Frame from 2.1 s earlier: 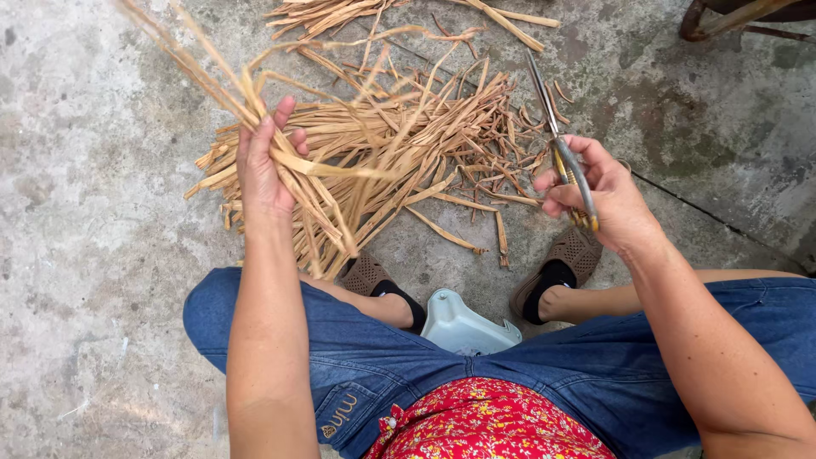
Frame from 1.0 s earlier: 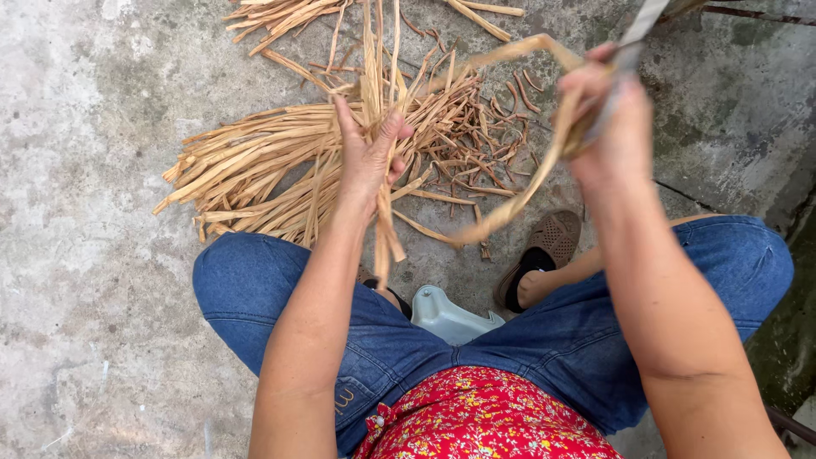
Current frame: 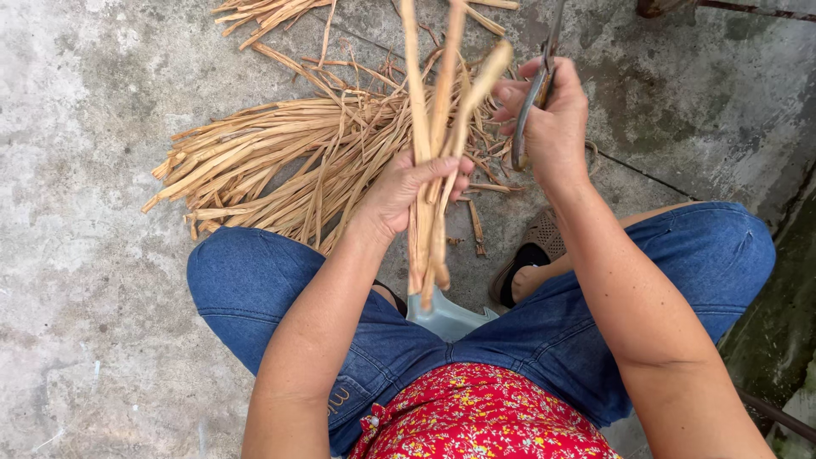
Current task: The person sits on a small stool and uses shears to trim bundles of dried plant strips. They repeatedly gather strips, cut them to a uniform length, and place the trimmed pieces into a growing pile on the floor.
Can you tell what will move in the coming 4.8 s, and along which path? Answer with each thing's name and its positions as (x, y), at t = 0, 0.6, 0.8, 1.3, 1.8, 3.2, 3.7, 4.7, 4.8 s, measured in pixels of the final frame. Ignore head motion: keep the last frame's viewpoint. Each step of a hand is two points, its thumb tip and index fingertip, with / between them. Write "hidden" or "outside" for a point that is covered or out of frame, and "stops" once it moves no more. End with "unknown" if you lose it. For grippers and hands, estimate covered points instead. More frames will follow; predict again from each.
metal shears: (544, 74) (451, 141) (454, 160) (484, 168) (455, 162) (463, 148) (459, 150) (410, 226) (415, 212)
small bunch of dried plant strips: (431, 159) (396, 140) (365, 131) (344, 123) (362, 124) (310, 138) (321, 131) (318, 98) (312, 96)
left hand: (456, 158)/(463, 143) (397, 121)/(411, 103) (362, 104)/(376, 86) (358, 110)/(338, 72) (392, 127)/(373, 75) (300, 112)/(290, 74) (340, 124)/(327, 84) (329, 86)/(342, 71) (322, 85)/(334, 67)
right hand: (503, 84)/(524, 71) (429, 177)/(443, 153) (442, 211)/(452, 184) (453, 202)/(471, 179) (434, 200)/(449, 179) (454, 179)/(467, 151) (448, 189)/(459, 164) (417, 262)/(412, 230) (428, 248)/(422, 207)

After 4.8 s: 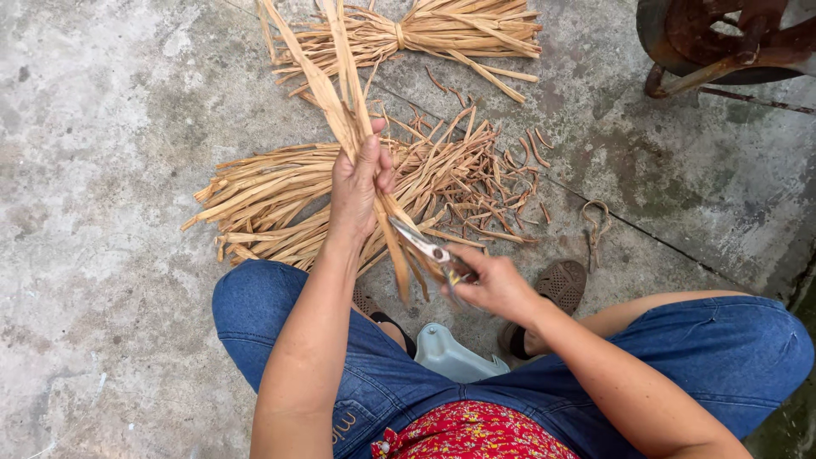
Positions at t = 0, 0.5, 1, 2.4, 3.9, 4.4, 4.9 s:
metal shears: (440, 256) (470, 223) (472, 220) (469, 223) (483, 219) (555, 198) (609, 193)
small bunch of dried plant strips: (361, 147) (393, 169) (396, 168) (402, 178) (427, 184) (443, 197) (432, 196)
left hand: (372, 139)/(383, 124) (396, 189)/(414, 153) (409, 195)/(424, 184) (420, 191)/(429, 166) (429, 204)/(437, 229) (434, 223)/(428, 241) (413, 227)/(415, 233)
right hand: (450, 292)/(447, 252) (469, 266)/(477, 211) (468, 260)/(483, 210) (466, 257)/(478, 213) (471, 249)/(489, 206) (524, 225)/(542, 176) (574, 202)/(590, 176)

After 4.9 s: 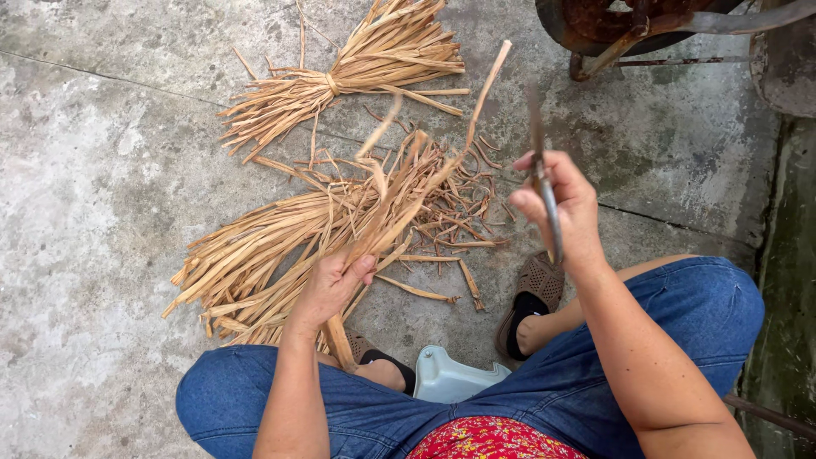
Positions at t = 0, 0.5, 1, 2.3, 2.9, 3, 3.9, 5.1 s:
metal shears: (541, 179) (503, 187) (465, 214) (466, 232) (446, 229) (448, 216) (463, 207) (714, 136)
small bunch of dried plant strips: (383, 223) (311, 240) (296, 254) (312, 257) (323, 278) (331, 283) (288, 258) (470, 127)
left hand: (370, 258)/(376, 262) (304, 275)/(321, 256) (284, 287)/(303, 270) (303, 283)/(317, 273) (302, 317)/(332, 307) (310, 325)/(340, 312) (279, 279)/(309, 244) (490, 144)/(477, 124)
right hand: (510, 195)/(520, 167) (486, 207)/(482, 193) (462, 241)/(444, 210) (498, 246)/(446, 251) (450, 241)/(427, 230) (454, 230)/(432, 219) (438, 240)/(448, 216) (669, 144)/(682, 125)

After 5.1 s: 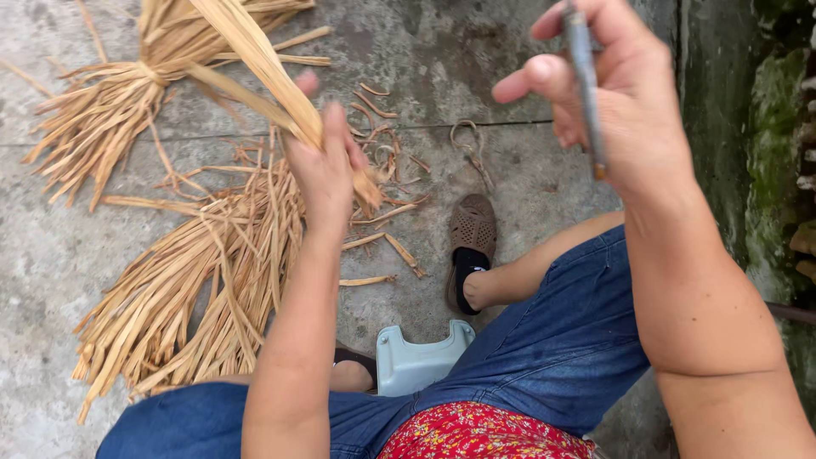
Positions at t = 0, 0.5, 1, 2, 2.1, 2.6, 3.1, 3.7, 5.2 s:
metal shears: (578, 45) (726, 34) (748, 99) (590, 128) (567, 127) (481, 65) (431, 63) (457, 78) (337, 179)
small bunch of dried plant strips: (291, 102) (451, 87) (471, 100) stops
thick bunch of dried plant strips: hidden hidden hidden hidden hidden (285, 270) (133, 296) (202, 280) (126, 250)
looped straw tie: (472, 150) (466, 159) (462, 166) hidden hidden hidden hidden hidden hidden
left hand: (336, 109)/(313, 84) (489, 135)/(484, 138) (482, 193)/(473, 169) (284, 279)/(244, 274) (278, 292)/(219, 293) (298, 294)/(275, 291) (145, 279)/(133, 273) (257, 256)/(230, 247) outside
right hand: (525, 73)/(538, 35) (660, 93)/(665, 52) (727, 125)/(718, 95) (551, 70)/(533, 68) (523, 51)/(509, 58) (437, 51)/(446, 36) (384, 47)/(392, 36) (409, 58)/(414, 51) (314, 196)/(316, 183)

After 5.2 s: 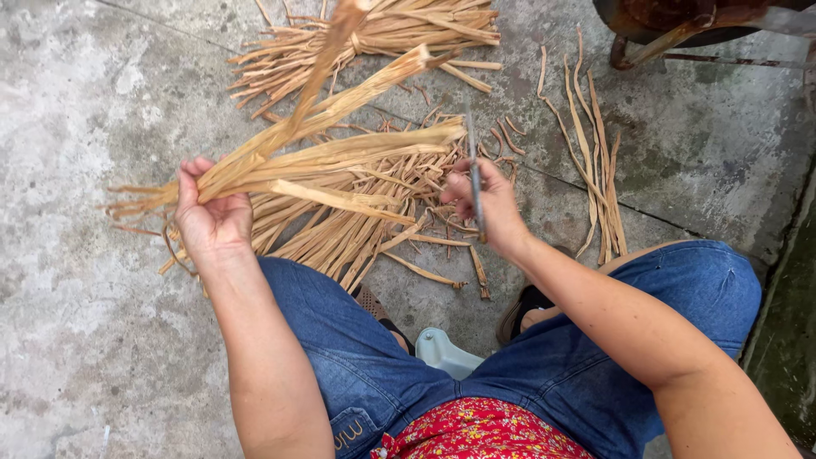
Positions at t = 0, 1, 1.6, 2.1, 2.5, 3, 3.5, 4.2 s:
metal shears: (474, 176) (481, 136) (488, 192) (436, 242) (423, 222) (484, 212) (627, 141) (457, 186)
thick bunch of dried plant strips: (287, 159) (303, 154) (292, 157) (295, 162) (368, 166) (276, 200) (189, 241) (325, 186)
left hand: (173, 171)/(183, 165) (204, 164)/(213, 157) (185, 170)/(194, 162) (188, 174)/(196, 167) (259, 156)/(267, 147) (194, 186)/(208, 180) (142, 221)/(147, 213) (306, 143)/(327, 144)
right hand: (452, 180)/(455, 173) (465, 159)/(462, 150) (453, 204)/(466, 193) (423, 265)/(428, 247) (400, 228)/(396, 213) (472, 218)/(466, 207) (597, 156)/(612, 142) (448, 219)/(446, 196)

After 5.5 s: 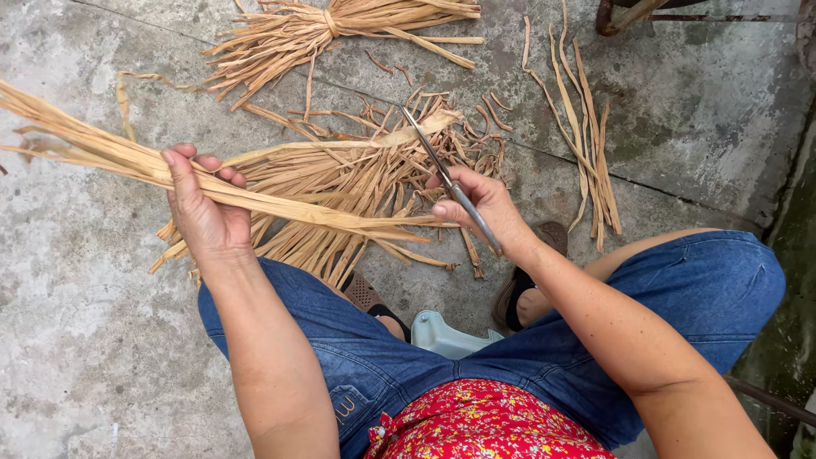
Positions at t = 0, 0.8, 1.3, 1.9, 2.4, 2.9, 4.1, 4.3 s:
metal shears: (449, 184) (505, 154) (488, 168) (442, 219) (482, 148) (468, 142) (483, 144) (484, 144)
thick bunch of dried plant strips: (210, 187) (231, 185) (279, 160) (313, 149) (346, 114) (402, 140) (371, 145) (370, 145)
left hand: (162, 155)/(186, 154) (136, 177)/(152, 167) (275, 135)/(290, 131) (308, 131)/(325, 127) (361, 144)/(352, 125) (401, 182)/(385, 160) (351, 175)/(358, 204) (350, 175)/(358, 202)
right hand: (433, 211)/(432, 188) (489, 156)/(481, 158) (468, 162)/(477, 131) (437, 236)/(437, 213) (460, 181)/(483, 133) (454, 178)/(473, 143) (462, 177)/(476, 154) (463, 176)/(476, 153)

